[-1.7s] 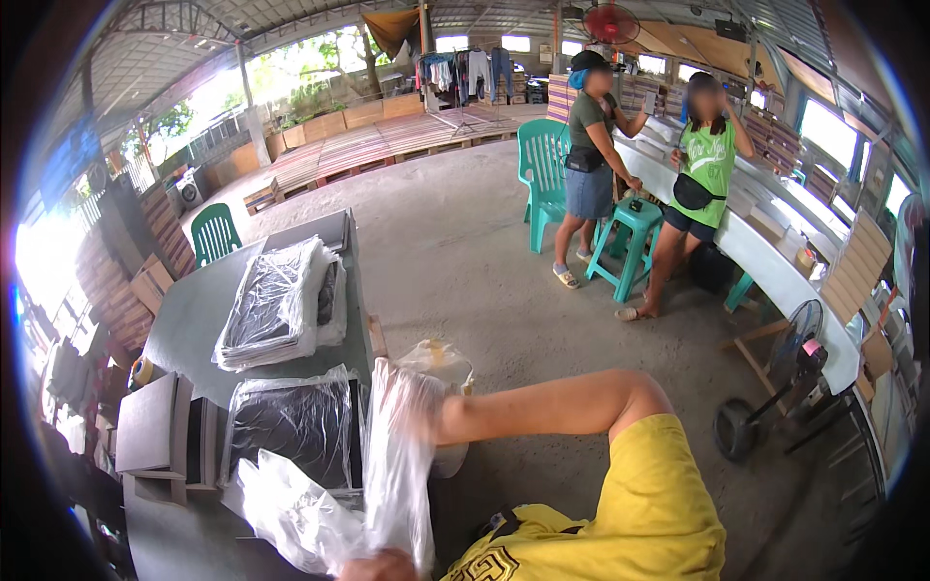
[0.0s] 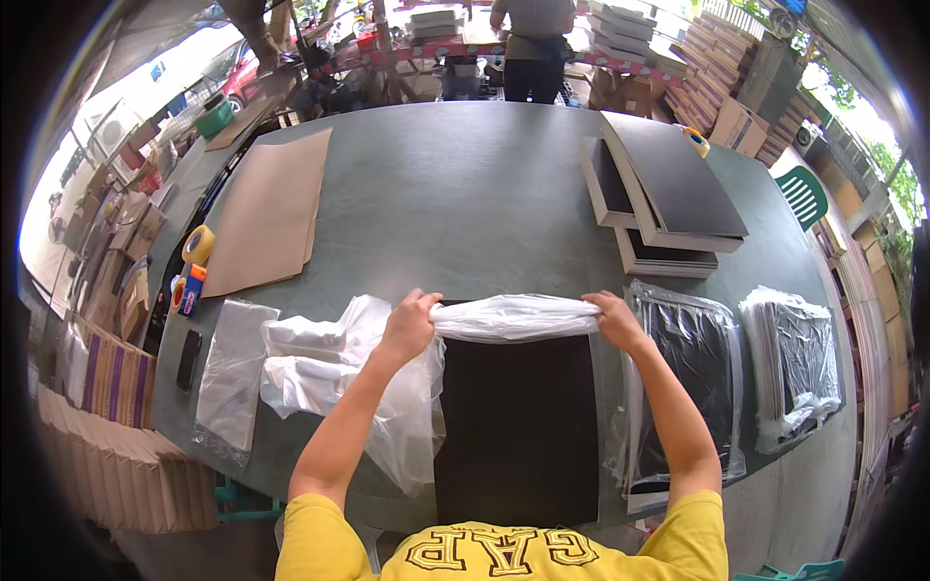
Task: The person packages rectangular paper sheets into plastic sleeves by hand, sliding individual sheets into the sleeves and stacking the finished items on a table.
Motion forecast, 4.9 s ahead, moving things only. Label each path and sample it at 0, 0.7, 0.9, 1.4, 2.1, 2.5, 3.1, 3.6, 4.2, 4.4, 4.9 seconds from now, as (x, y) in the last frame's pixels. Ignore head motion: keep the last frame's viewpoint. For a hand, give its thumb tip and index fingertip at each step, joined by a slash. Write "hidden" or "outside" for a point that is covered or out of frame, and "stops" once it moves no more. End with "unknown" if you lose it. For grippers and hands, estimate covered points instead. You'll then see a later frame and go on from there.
black and white paper sheet: (516, 421) (532, 423) (529, 423) (526, 420) (522, 425) (516, 431) (587, 392) (689, 397) (679, 391) stops
clear plastic sleeve: (514, 317) (540, 282) (540, 291) (528, 390) (527, 406) (516, 434) (585, 388) (688, 396) (679, 391) stops
bunch of clear plastic sleeves: (407, 421) (396, 393) (399, 398) (380, 475) (364, 459) (364, 502) (415, 530) (410, 520) (445, 495) (447, 476) (450, 428)
left hand: (424, 316)/(438, 297) (432, 283)/(426, 273) (425, 284)/(434, 289) (433, 463)/(421, 442) (417, 459)/(423, 445) (410, 523)/(413, 518) (424, 533)/(442, 519) (394, 481)/(405, 473) (459, 459)/(470, 445) (475, 453)/(487, 443) (476, 383)/(487, 373)
right hand: (600, 314)/(584, 299) (651, 288)/(641, 277) (656, 295)/(642, 293) (592, 481)/(605, 472) (605, 484)/(606, 464) (583, 555)/(582, 550) (632, 482)/(634, 468) (682, 468)/(677, 462) unknown

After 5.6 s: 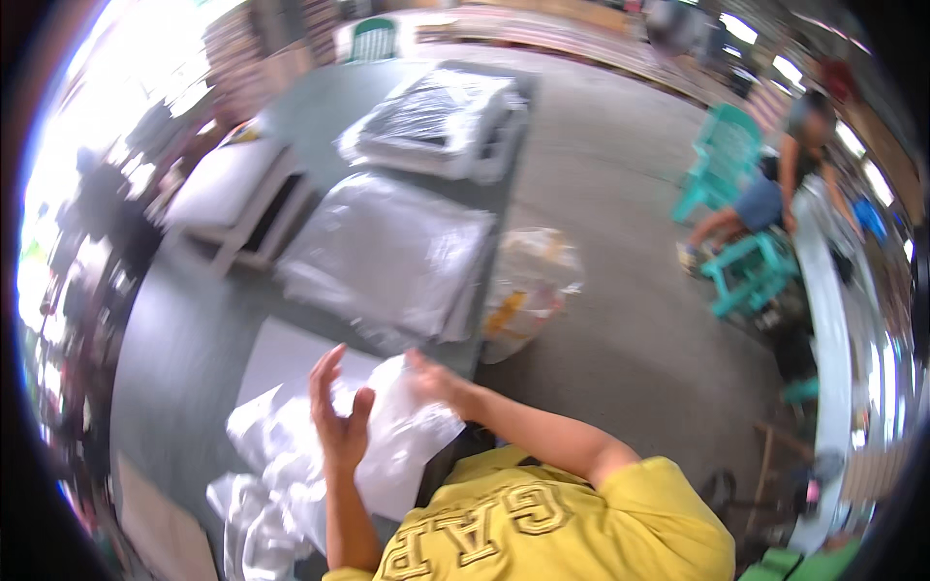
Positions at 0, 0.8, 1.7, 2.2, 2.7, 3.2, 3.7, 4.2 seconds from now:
clear plastic sleeve: hidden (400, 407) (408, 377) (394, 401) (412, 424) (415, 400) (357, 451) (436, 397)
bunch of clear plastic sleeves: (341, 436) (317, 449) (315, 445) (307, 445) (311, 439) (292, 424) (331, 387) (354, 403)
left hand: (365, 383)/(347, 358) (401, 432)/(357, 410) (391, 413)/(367, 394) (302, 407)/(300, 413) (410, 404)/(402, 405) (412, 423)/(401, 415) (298, 395)/(299, 376) (364, 471)/(360, 451)
right hand: (420, 352)/(398, 389) (449, 422)/(451, 422) (449, 326)/(451, 324) (435, 353)/(443, 366) (405, 369)/(404, 378) (384, 371)/(377, 346) (399, 477)/(401, 474) (464, 408)/(457, 390)

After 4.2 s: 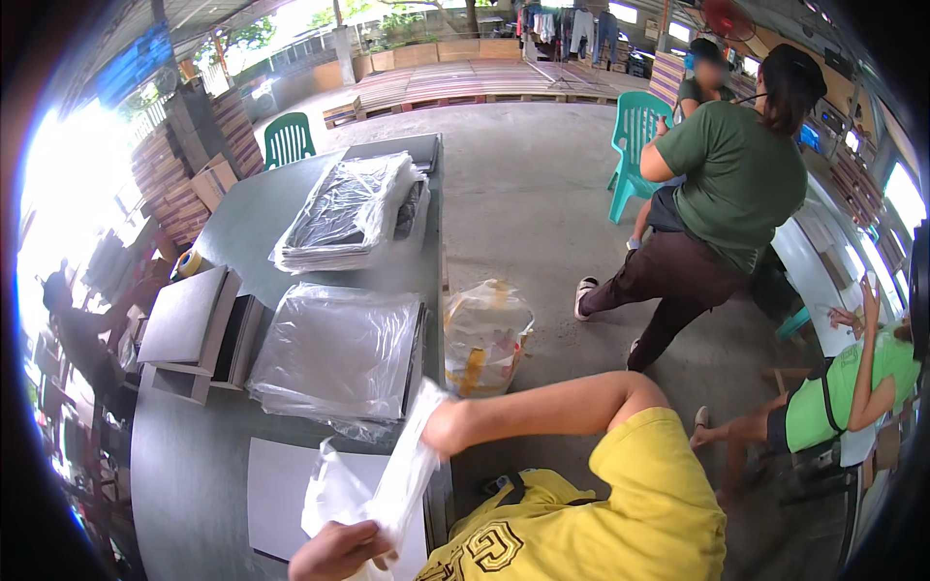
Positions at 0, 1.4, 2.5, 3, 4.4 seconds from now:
black and white paper sheet: (298, 501) (298, 501) (327, 504) (317, 520) (285, 521)
clear plastic sleeve: (403, 472) (275, 504) (302, 487) (270, 483) (289, 509)
bunch of clear plastic sleeves: (331, 494) outside outside outside outside
left hand: (357, 548)/(351, 533) (277, 579)/(258, 565) outside (306, 528)/(303, 533) outside/(368, 576)
right hand: (433, 475)/(424, 461) (265, 436)/(252, 443) (366, 450)/(367, 435) (307, 478)/(305, 475) (374, 497)/(352, 503)

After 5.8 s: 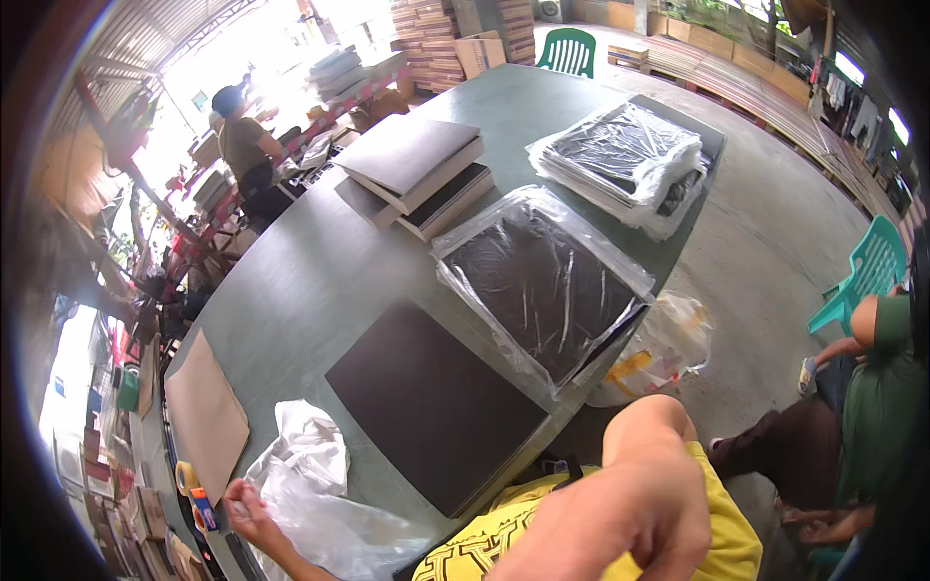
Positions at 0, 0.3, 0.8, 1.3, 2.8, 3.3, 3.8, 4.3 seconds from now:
clear plastic sleeve: hidden hidden hidden (420, 409) (373, 388) (413, 411) (437, 441) (425, 419)
bunch of clear plastic sleeves: (341, 535) (339, 437) (379, 433) (371, 455) (364, 471) (388, 446) (374, 444) (328, 432)
left hand: (247, 488)/(243, 480) (334, 417)/(326, 406) (414, 411)/(406, 401) (396, 410)/(387, 403) (314, 411)/(310, 415) (397, 401)/(404, 408) (332, 429)/(343, 426) (364, 433)/(362, 432)
right hand: outside (433, 381)/(416, 395) (440, 377)/(445, 353) (453, 382)/(460, 399) (448, 373)/(447, 382) (418, 394)/(410, 383) (448, 393)/(434, 406) (488, 410)/(493, 406)

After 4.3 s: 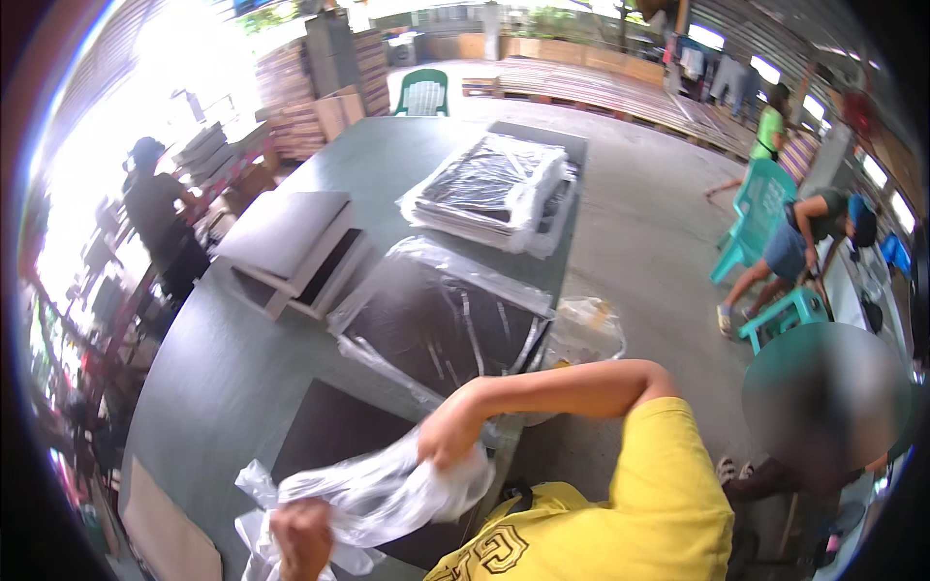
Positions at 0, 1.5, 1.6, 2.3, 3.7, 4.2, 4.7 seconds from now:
black and white paper sheet: (349, 443) (349, 443) (255, 489) (356, 485) (362, 483) (315, 475) (448, 328)
clear plastic sleeve: (385, 491) (294, 420) (279, 398) (330, 441) (372, 475) (327, 460) (449, 327)
bunch of clear plastic sleeves: (298, 530) (312, 526) (286, 518) (339, 538) (367, 563) outside (385, 571)
left hand: (332, 522)/(330, 520) (263, 478)/(259, 462) (246, 461)/(242, 453) (390, 528)/(383, 527) outside outside (386, 575)/(379, 566)
right hand: (441, 465)/(444, 459) (331, 354)/(315, 357) (320, 329)/(307, 327) (438, 432)/(459, 419) (499, 471)/(502, 470) (454, 490)/(440, 485) (511, 373)/(509, 372)

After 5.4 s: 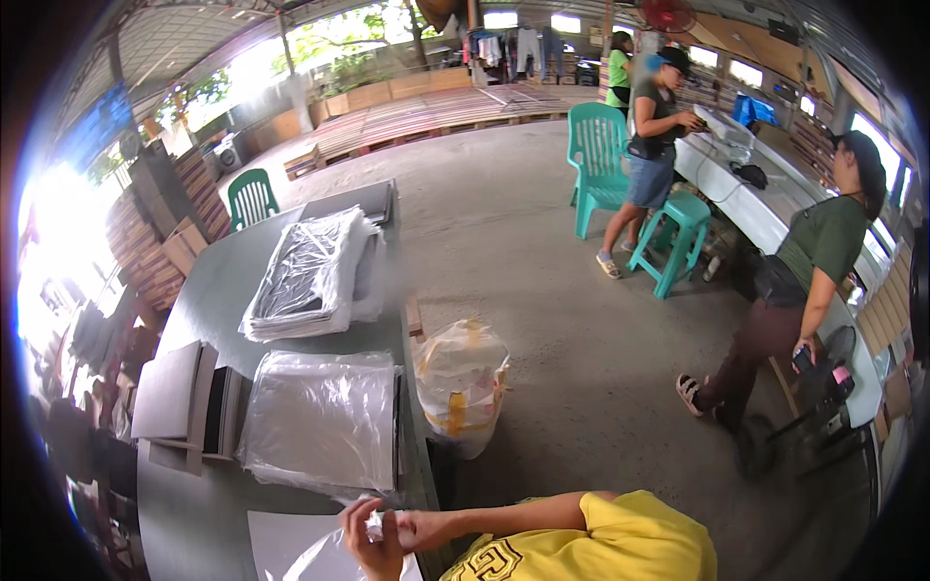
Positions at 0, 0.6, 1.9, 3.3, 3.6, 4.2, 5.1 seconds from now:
bunch of clear plastic sleeves: (341, 555) (397, 535) (379, 532) (400, 517) (443, 528) (421, 473) (464, 460)
left hand: (381, 518)/(372, 509) (412, 516)/(388, 502) (389, 511)/(383, 510) (357, 531)/(365, 516) (356, 559)/(371, 541) (392, 550)/(388, 529) (429, 573)/(423, 549)
right hand: (395, 559)/(377, 548) (473, 535)/(473, 529) (442, 486)/(447, 489) (393, 461)/(393, 490) (459, 526)/(461, 513) (463, 449)/(455, 442) (485, 384)/(487, 360)

